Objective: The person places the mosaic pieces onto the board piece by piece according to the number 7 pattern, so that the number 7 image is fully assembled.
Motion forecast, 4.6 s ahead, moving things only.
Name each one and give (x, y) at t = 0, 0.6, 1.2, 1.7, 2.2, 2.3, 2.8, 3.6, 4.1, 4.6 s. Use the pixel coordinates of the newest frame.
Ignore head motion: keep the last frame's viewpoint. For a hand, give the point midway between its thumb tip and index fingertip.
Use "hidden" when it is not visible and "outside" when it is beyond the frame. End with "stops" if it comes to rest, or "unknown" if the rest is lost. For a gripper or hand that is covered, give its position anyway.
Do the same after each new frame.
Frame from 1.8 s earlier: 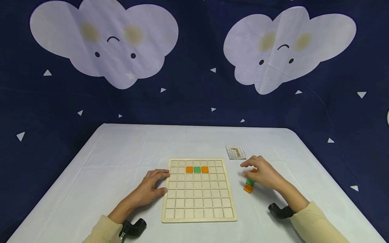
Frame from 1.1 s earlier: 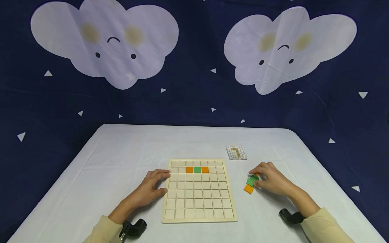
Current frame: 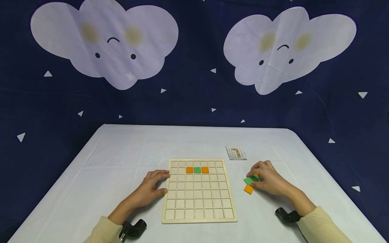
green square mosaic tile: (249, 181) (249, 182) (244, 177) (238, 173) (231, 171) (230, 171) (221, 170) (212, 170) (208, 173) (208, 174)
right hand: (250, 182) (252, 183) (247, 178) (242, 174) (235, 172) (233, 172) (225, 171) (215, 172) (211, 174) (210, 175)

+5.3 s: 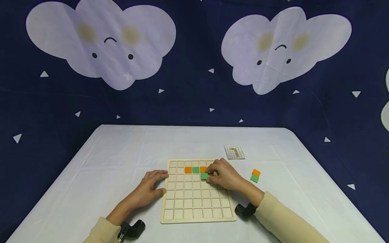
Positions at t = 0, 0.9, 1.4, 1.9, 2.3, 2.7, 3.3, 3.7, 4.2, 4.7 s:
right hand: (207, 178) (206, 178) (206, 178) (207, 177) (208, 175) (213, 171) (228, 171) (237, 175) (243, 183) (246, 188)

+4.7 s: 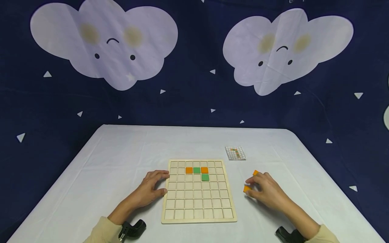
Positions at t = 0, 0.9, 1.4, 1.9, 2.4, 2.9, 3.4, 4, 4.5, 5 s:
orange square mosaic tile: (247, 190) (247, 190) (247, 189) (247, 189) (247, 188) (244, 187) (238, 185) (229, 182) (221, 181) (213, 181)
right hand: (247, 189) (250, 191) (251, 191) (251, 191) (250, 190) (247, 188) (242, 186) (232, 183) (225, 182) (217, 182)

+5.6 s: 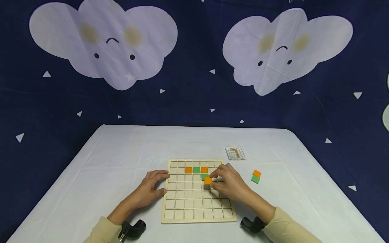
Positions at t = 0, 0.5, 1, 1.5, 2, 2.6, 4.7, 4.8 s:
right hand: (211, 182) (209, 183) (208, 185) (208, 186) (208, 186) (208, 187) (242, 177) (244, 177)

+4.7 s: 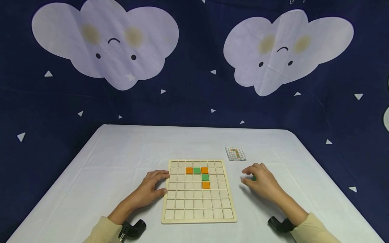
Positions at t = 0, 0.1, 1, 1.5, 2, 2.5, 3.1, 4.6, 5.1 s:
green square mosaic tile: (255, 178) (255, 178) (255, 178) (255, 178) (256, 180) (256, 180) (256, 180) (243, 178) (232, 179)
right hand: (243, 177) (245, 177) (260, 179) (262, 181) (261, 184) (260, 183) (261, 182) (247, 180) (236, 181)

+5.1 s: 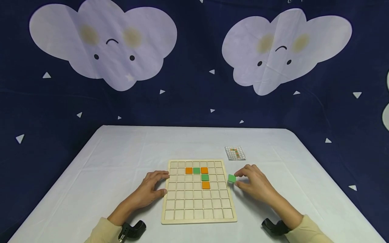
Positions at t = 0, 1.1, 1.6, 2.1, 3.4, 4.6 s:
green square mosaic tile: (232, 179) (216, 185) (211, 188) (208, 191) (207, 193) (207, 194)
right hand: (236, 181) (220, 187) (215, 189) (212, 191) (210, 195) (215, 186)

